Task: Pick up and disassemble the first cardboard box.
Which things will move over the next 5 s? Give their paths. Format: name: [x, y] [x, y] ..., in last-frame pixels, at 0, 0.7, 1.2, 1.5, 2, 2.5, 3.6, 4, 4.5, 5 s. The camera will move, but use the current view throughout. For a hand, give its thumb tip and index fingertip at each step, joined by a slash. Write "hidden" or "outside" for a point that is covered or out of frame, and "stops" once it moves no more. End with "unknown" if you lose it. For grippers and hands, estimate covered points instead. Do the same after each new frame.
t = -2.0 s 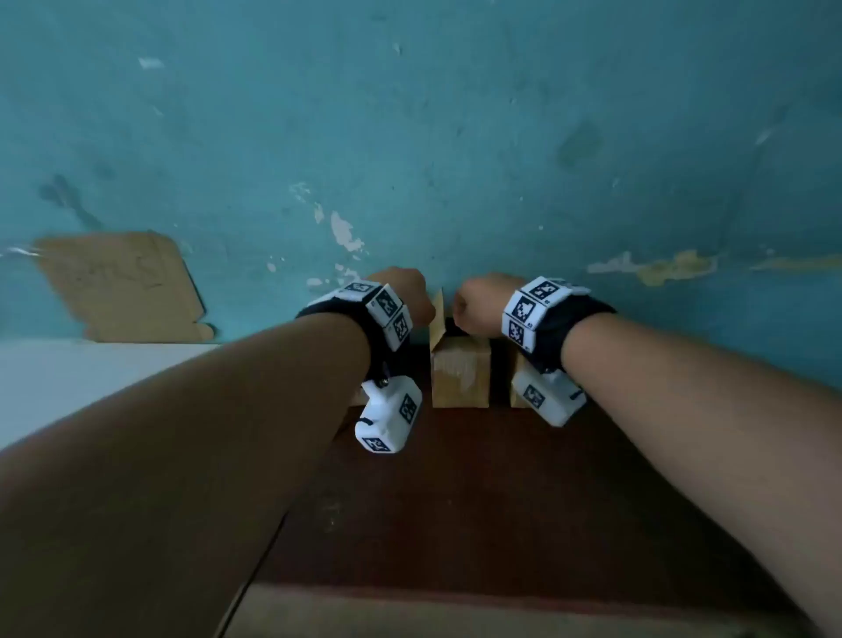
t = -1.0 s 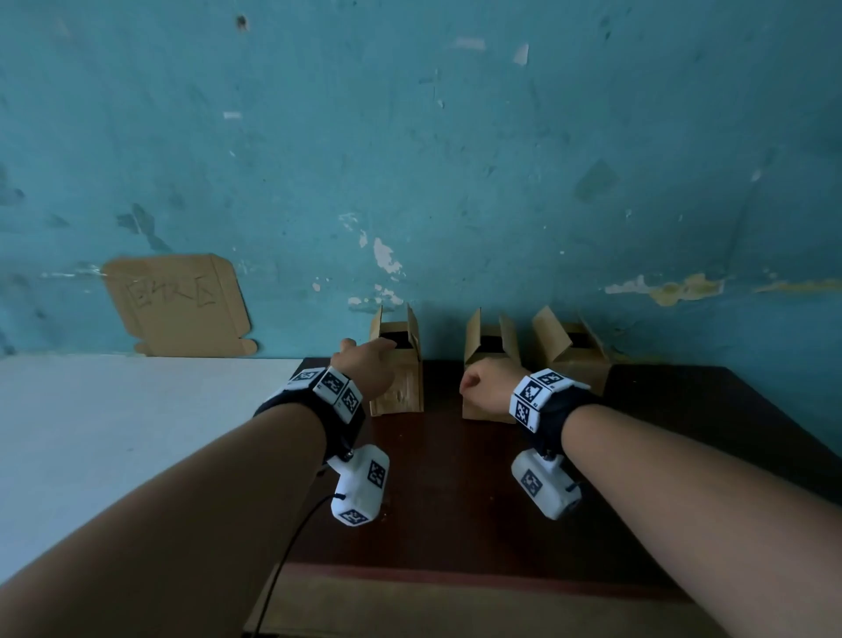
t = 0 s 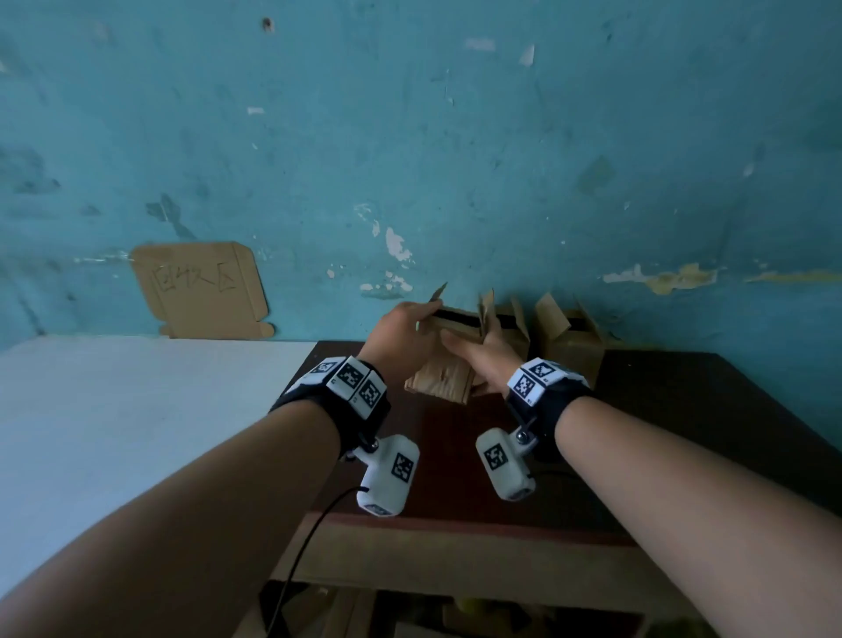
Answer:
small brown cardboard box: [447, 355] [496, 348] [492, 363] [486, 361] [485, 361] [487, 363] [486, 383] [478, 387] [473, 391] [481, 386]
left hand: [430, 329]/[441, 302] [443, 338]/[424, 301] [441, 367]/[442, 362] [440, 367]/[436, 349] [438, 367]/[436, 340] [429, 370]/[435, 340] [429, 409]/[431, 385] [405, 384]/[425, 393] [428, 402]/[415, 379] [422, 417]/[420, 389]
right hand: [435, 328]/[483, 306] [544, 332]/[519, 346] [552, 350]/[517, 359] [545, 354]/[547, 357] [529, 335]/[530, 348] [497, 372]/[508, 356] [529, 375]/[532, 373] [515, 394]/[523, 378] [511, 423]/[524, 389] [562, 384]/[548, 378]

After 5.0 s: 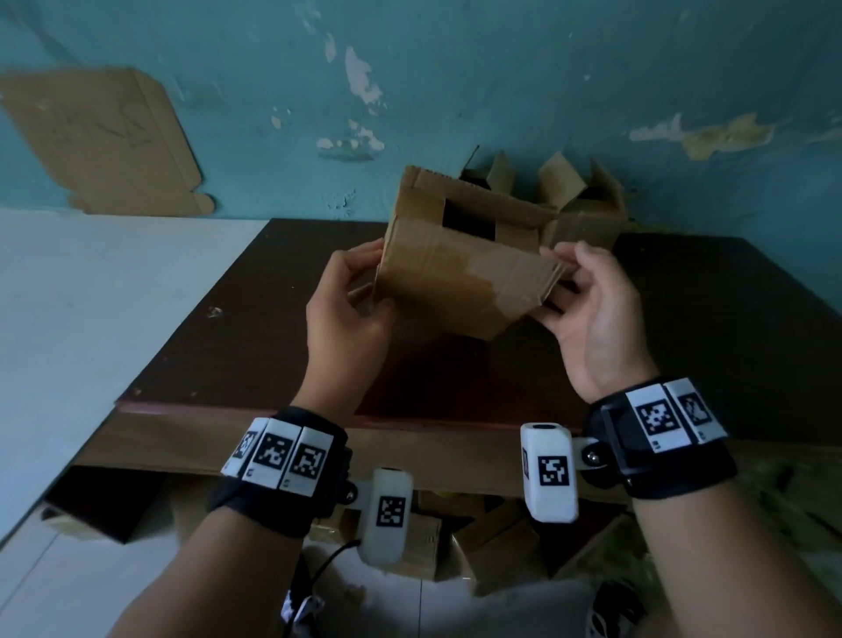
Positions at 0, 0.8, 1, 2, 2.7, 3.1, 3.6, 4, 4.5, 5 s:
small brown cardboard box: [466, 257] [458, 243] [456, 240] [456, 282] [460, 288] [460, 297] [467, 296] [470, 294] [461, 296] [467, 277]
left hand: [388, 298]/[384, 260] [397, 293]/[377, 226] [397, 274]/[371, 228] [417, 289]/[414, 274] [427, 288]/[412, 293] [431, 296]/[410, 310] [404, 289]/[400, 304] [399, 287]/[407, 234] [381, 279]/[397, 250] [383, 297]/[409, 229]
right hand: [578, 250]/[556, 248] [567, 240]/[536, 229] [523, 255]/[523, 228] [457, 282]/[523, 237] [470, 289]/[527, 247] [471, 291]/[527, 253] [474, 294]/[532, 244] [482, 291]/[537, 245] [516, 279]/[510, 241] [522, 290]/[524, 223]

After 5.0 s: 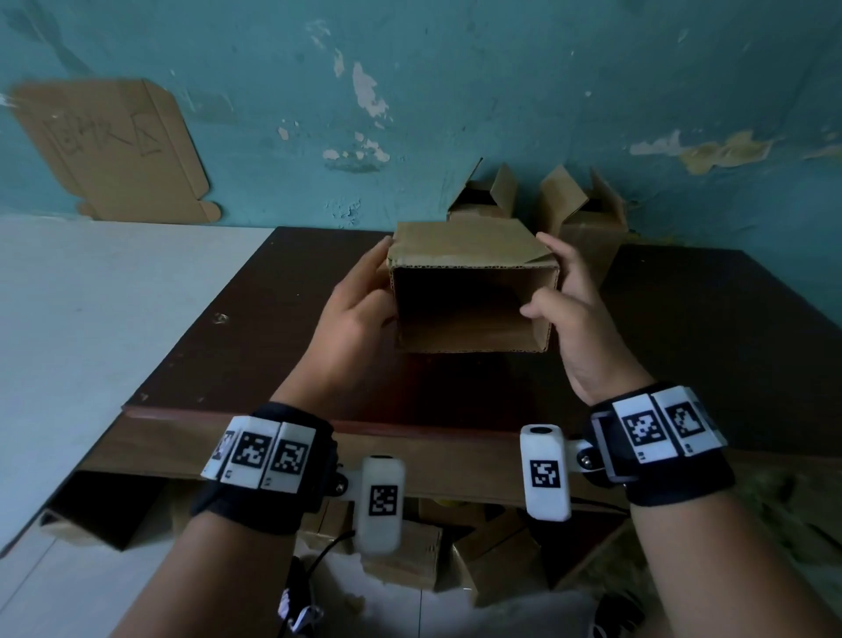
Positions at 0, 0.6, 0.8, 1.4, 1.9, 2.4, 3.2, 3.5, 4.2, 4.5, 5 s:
small brown cardboard box: [472, 287] [467, 269] [458, 279] [460, 273] [472, 279] [482, 281] [481, 280] [479, 278] [477, 274] [477, 272] [456, 271]
left hand: [389, 306]/[416, 239] [373, 277]/[369, 228] [361, 243]/[373, 229] [368, 262]/[386, 271] [396, 288]/[392, 240] [413, 290]/[407, 257] [409, 282]/[393, 256] [413, 289]/[401, 289] [411, 287]/[400, 293] [404, 282]/[401, 284] [426, 293]/[424, 300]
right hand: [526, 300]/[528, 235] [544, 246]/[531, 234] [545, 250]/[535, 261] [536, 288]/[530, 245] [523, 258]/[549, 216] [524, 276]/[550, 230] [523, 279]/[549, 234] [518, 279]/[547, 234] [511, 281]/[546, 238] [511, 282]/[548, 240] [486, 294]/[518, 252]

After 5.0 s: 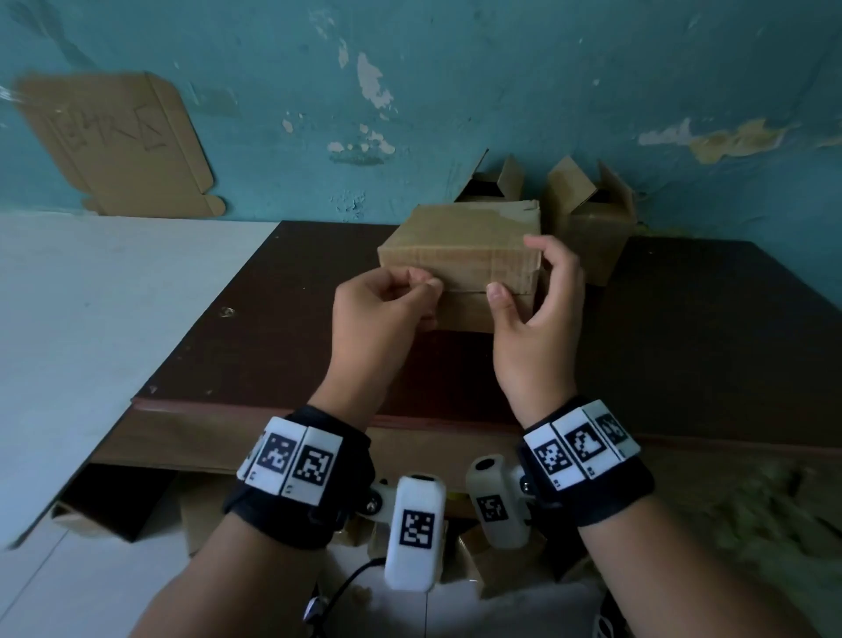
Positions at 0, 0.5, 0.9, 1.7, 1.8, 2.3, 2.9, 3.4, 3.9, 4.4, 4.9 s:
small brown cardboard box: [464, 262] [462, 272] [459, 269] [464, 274] [473, 279] [455, 290] [454, 283] [425, 283] [423, 280] [436, 284] [423, 281]
strip of clear packing tape: hidden hidden hidden hidden [487, 288] [489, 300] [495, 292] [531, 274] [539, 271] [544, 279] [577, 283]
left hand: [434, 284]/[432, 291] [423, 278]/[424, 279] [417, 273]/[416, 280] [445, 276]/[457, 280] [416, 263]/[427, 261] [412, 257]/[409, 251] [423, 240]/[414, 238] [385, 231]/[386, 235] [381, 229]/[382, 233] [392, 237]/[391, 240] [371, 233]/[377, 239]
right hand: [494, 285]/[527, 242] [488, 290]/[527, 241] [451, 313]/[519, 243] [463, 302]/[522, 247] [474, 303]/[530, 246] [470, 312]/[519, 238] [477, 300]/[496, 302] [517, 284]/[528, 291] [543, 274]/[537, 277] [494, 290]/[513, 305] [543, 278]/[545, 280]

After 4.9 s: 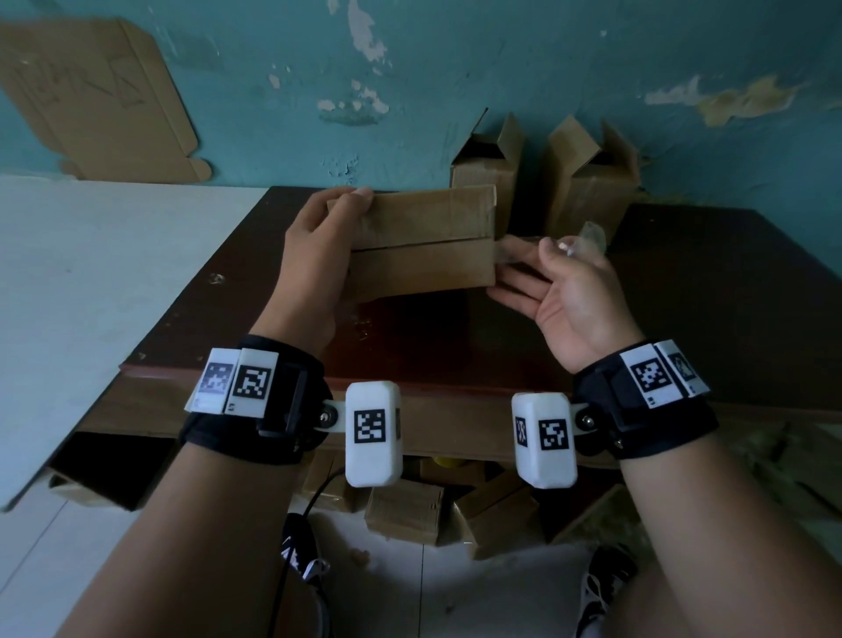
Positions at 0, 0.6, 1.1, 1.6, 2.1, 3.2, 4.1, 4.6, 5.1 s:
small brown cardboard box: [420, 242] [400, 236] [406, 235] [415, 237] [451, 240] [447, 217] [459, 240] [466, 239] [467, 239]
strip of clear packing tape: [579, 243] [532, 270] [482, 330] [483, 343] stops
left hand: [365, 190]/[371, 198] [346, 181]/[355, 189] [350, 182]/[360, 189] [362, 182]/[369, 190] [407, 204]/[378, 178] [428, 250]/[368, 180] [424, 261]/[395, 216] [452, 245]/[405, 200] [436, 257]/[407, 220]
right hand: [544, 239]/[546, 242] [520, 279]/[511, 266] [469, 347]/[485, 336] [486, 280]/[489, 344] [503, 234]/[507, 213] [468, 260]/[531, 176] [473, 256]/[544, 186] [476, 258]/[531, 198] [479, 262]/[532, 201]

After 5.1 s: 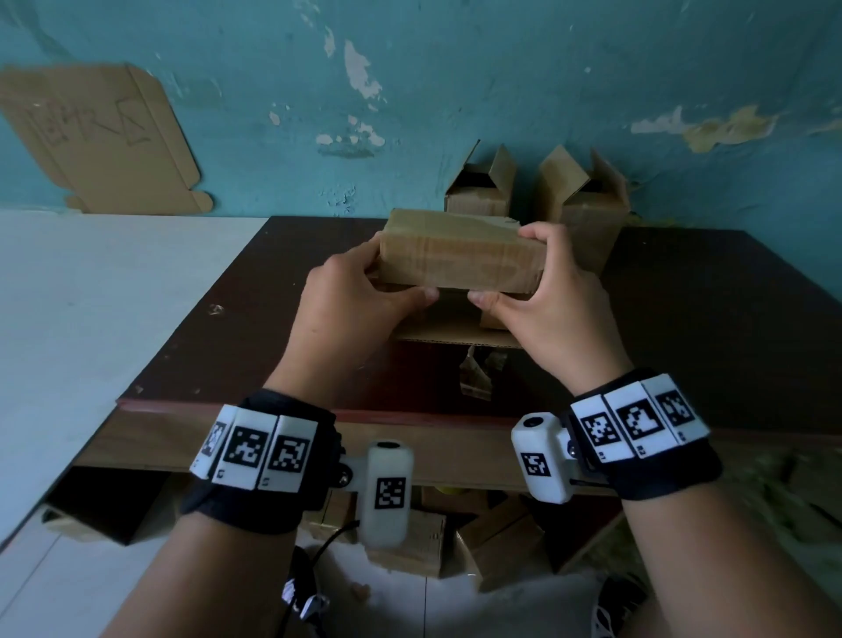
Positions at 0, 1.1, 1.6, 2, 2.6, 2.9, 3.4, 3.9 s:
small brown cardboard box: [460, 270] [465, 252] [442, 255] [456, 272] [467, 273] [471, 258] [459, 248] [455, 245]
left hand: [431, 288]/[402, 251] [401, 257]/[383, 218] [426, 284]/[369, 224] [429, 300]/[389, 236] [433, 297]/[400, 224] [417, 263]/[398, 221] [429, 285]/[383, 211] [404, 260]/[370, 215]
right hand: [473, 292]/[523, 232] [517, 265]/[533, 209] [456, 293]/[508, 214] [458, 298]/[525, 225] [487, 290]/[535, 225] [482, 281]/[547, 215] [508, 261]/[537, 209] [519, 249]/[529, 233]

